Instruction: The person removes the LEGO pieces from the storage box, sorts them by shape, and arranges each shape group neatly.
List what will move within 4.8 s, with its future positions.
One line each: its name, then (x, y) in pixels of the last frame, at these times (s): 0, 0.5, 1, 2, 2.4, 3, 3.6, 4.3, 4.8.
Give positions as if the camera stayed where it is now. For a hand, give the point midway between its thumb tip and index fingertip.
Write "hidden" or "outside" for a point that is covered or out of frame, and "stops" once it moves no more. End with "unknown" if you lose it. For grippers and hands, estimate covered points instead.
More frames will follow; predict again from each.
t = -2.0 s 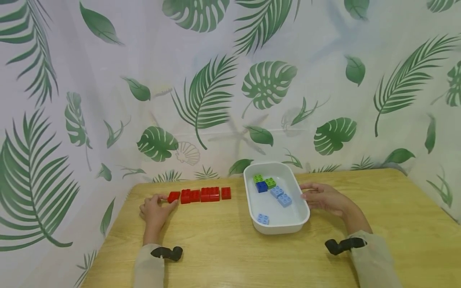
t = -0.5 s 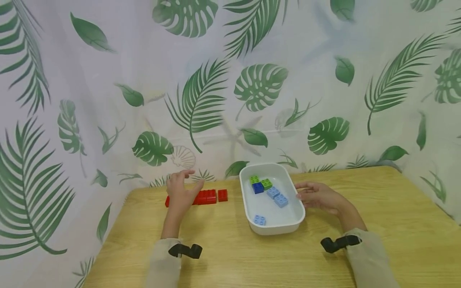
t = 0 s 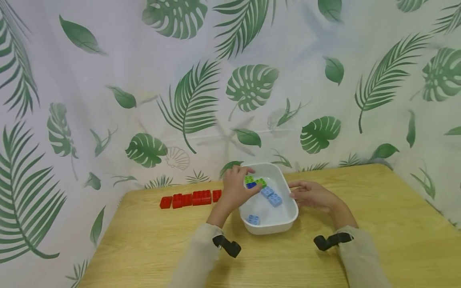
light blue square LEGO brick: (274, 200) (274, 200) (276, 199) (275, 196) (276, 189) (273, 187) (240, 179) (212, 196) (212, 203)
left hand: (262, 176) (278, 188) (279, 193) (278, 192) (278, 187) (274, 185) (245, 178) (219, 194) (221, 202)

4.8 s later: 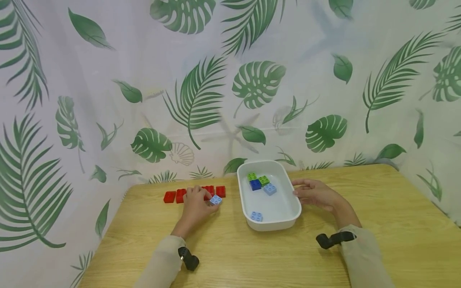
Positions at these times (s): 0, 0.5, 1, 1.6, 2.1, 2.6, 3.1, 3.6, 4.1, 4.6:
left hand: (224, 199) (226, 202) (227, 203) (228, 204) (230, 194) (241, 183) (258, 186) (268, 188) (268, 202) (266, 206)

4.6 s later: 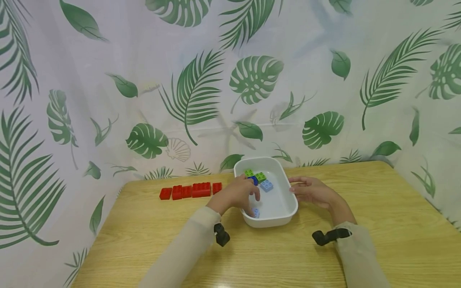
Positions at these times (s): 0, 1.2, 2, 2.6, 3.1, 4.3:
light blue square LEGO brick: (255, 212) (256, 202) (247, 188) (216, 185) (202, 193) (204, 200)
left hand: (263, 203) (264, 198) (254, 184) (226, 182) (213, 190) (216, 196)

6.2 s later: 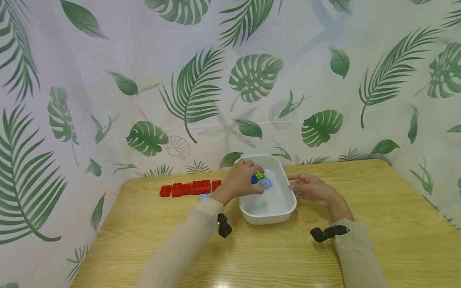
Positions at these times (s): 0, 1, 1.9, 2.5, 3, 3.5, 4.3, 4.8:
light blue square LEGO brick: (265, 183) (265, 184) (264, 189) (266, 178) (253, 167) (224, 164) (195, 177) (193, 185)
left hand: (267, 178) (270, 182) (268, 186) (269, 177) (257, 166) (230, 164) (204, 176) (202, 183)

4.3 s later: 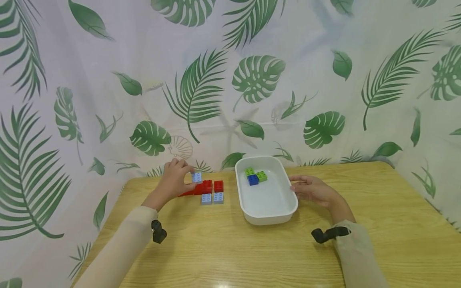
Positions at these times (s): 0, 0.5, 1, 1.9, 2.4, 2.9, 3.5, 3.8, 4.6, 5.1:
light blue square LEGO brick: (197, 177) (195, 185) (194, 190) (195, 196) stops
left hand: (206, 176) (204, 183) (203, 187) (205, 193) (206, 193) (206, 194) (207, 193) (209, 192) (215, 192) (223, 185)

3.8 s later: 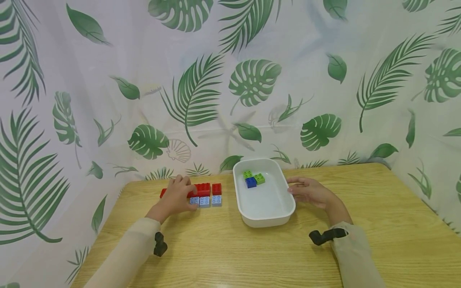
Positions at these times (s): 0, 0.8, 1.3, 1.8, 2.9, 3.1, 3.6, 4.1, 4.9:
left hand: (208, 196) (213, 196) (221, 188) (241, 180) (260, 181) (259, 180) (257, 181) (257, 184) (258, 179)

